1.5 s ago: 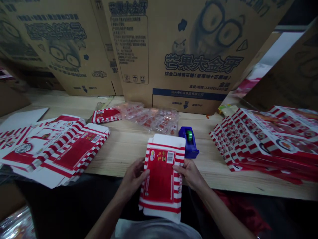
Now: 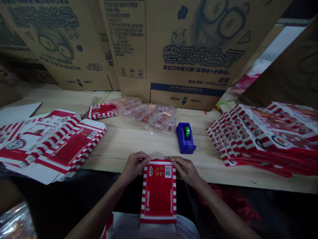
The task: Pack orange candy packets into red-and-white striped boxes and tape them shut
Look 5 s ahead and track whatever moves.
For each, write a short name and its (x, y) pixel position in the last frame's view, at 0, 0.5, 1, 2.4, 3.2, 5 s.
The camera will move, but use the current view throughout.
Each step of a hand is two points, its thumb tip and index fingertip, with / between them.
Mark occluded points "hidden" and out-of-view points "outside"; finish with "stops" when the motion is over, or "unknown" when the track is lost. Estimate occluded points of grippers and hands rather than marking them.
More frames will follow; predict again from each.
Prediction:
red-and-white striped box: (159, 191) (161, 190) (160, 192) (162, 192) (141, 183) (132, 160)
left hand: (151, 158)/(152, 163) (153, 151)/(145, 161) (152, 162)/(154, 159) (154, 161)/(156, 161) (154, 150)/(153, 149) (126, 174)/(128, 148)
right hand: (173, 163)/(168, 160) (166, 153)/(164, 156) (169, 162)/(166, 160) (190, 142)/(190, 144) (193, 155)/(192, 158) (154, 103)/(155, 102)

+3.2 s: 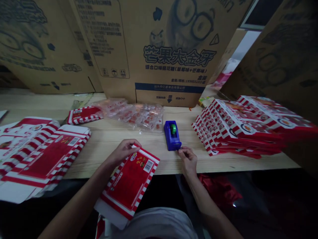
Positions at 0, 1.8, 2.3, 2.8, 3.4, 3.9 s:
red-and-white striped box: (129, 185) (120, 163) (120, 161) (119, 161) (117, 162) (119, 166)
clear packet of orange candy: (150, 117) (146, 118) (150, 125) (149, 125) (169, 147) (163, 173)
left hand: (141, 149)/(140, 149) (115, 177)/(116, 151) (119, 187)/(133, 149) (123, 187)/(133, 148) (122, 178)/(128, 148) (126, 180)/(134, 151)
right hand: (180, 150)/(179, 153) (139, 103)/(141, 102) (143, 105)/(144, 105) (140, 105)/(142, 104) (169, 124)/(166, 123) (150, 157)/(145, 153)

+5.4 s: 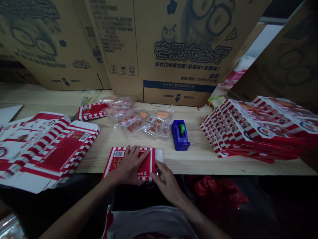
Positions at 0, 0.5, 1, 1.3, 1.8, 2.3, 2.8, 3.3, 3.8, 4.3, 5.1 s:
red-and-white striped box: (132, 165) (155, 185) (157, 196) (157, 197) (155, 199) (155, 198) (157, 198) stops
left hand: (140, 179)/(148, 151) (150, 170)/(139, 151) (152, 174)/(148, 167) (149, 166)/(142, 166) (145, 169)/(148, 171) (147, 164)/(147, 168) (154, 163)/(151, 164) (157, 163)/(151, 165) (152, 167)/(155, 164) (153, 165)/(154, 167) (155, 164)/(154, 167)
right hand: (155, 172)/(154, 161) (166, 164)/(172, 158) (170, 167)/(171, 168) (169, 165)/(172, 164) (166, 167)/(165, 171) (164, 162)/(167, 166) (164, 162)/(170, 165) (165, 162)/(172, 166) (170, 170)/(167, 166) (188, 142)/(188, 143) (186, 151)/(186, 153)

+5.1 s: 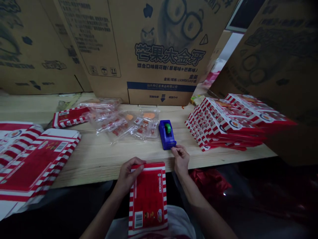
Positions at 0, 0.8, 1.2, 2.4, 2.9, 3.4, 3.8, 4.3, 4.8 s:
red-and-white striped box: (148, 198) (150, 202) (150, 205) (270, 96) (235, 111) stops
red-and-white striped box: (36, 166) (36, 166) (36, 166) (36, 166) (32, 165) (27, 163) (129, 162) (145, 166) (144, 182)
left hand: (143, 165)/(142, 168) (143, 164)/(146, 170) (149, 174)/(147, 174) unknown
right hand: (173, 148)/(173, 151) (151, 171)/(155, 168) (150, 176)/(154, 170) (285, 123)/(300, 116) unknown

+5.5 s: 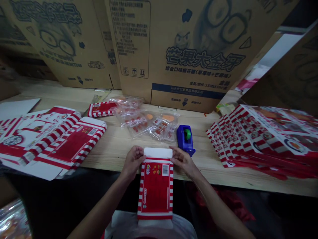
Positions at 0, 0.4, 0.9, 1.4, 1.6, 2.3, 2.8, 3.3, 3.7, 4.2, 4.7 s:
red-and-white striped box: (156, 186) (156, 190) (157, 190) (157, 191) (157, 190) (156, 191) (159, 188) (135, 183) (135, 194) (137, 196) (125, 160)
left hand: (147, 155)/(146, 150) (148, 161)/(149, 160) (151, 153)/(142, 164) (149, 162)/(151, 161) (149, 158)/(149, 162) (148, 162)/(150, 163) (153, 159)/(152, 156) (151, 151)/(150, 150) (159, 164)/(158, 163) (152, 171)/(154, 172) (101, 156)/(100, 152)
right hand: (170, 159)/(169, 147) (170, 162)/(165, 159) (165, 154)/(165, 159) (167, 163)/(164, 159) (167, 159)/(168, 159) (185, 156)/(185, 153) (192, 146)/(189, 147) (191, 157)/(189, 160) (159, 170)/(164, 176) (158, 177)/(152, 177) (162, 126)/(162, 123)

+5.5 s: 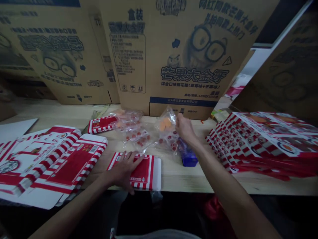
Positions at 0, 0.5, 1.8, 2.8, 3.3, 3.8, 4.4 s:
red-and-white striped box: (134, 171) (139, 177) (145, 173) (167, 217) (164, 219) (163, 219) (164, 217)
clear packet of orange candy: (169, 131) (192, 195) hidden hidden hidden hidden hidden
left hand: (132, 191)/(143, 157) (139, 194)/(147, 163) (148, 187)/(147, 158) (157, 182)/(153, 187) (153, 185)/(155, 186) (153, 180)/(152, 184) (154, 184)/(157, 181)
right hand: (178, 125)/(175, 121) (192, 169)/(182, 160) (170, 184)/(175, 173) (177, 180)/(181, 189) (176, 180)/(171, 185) (171, 178)/(172, 181) (175, 183)/(174, 185)

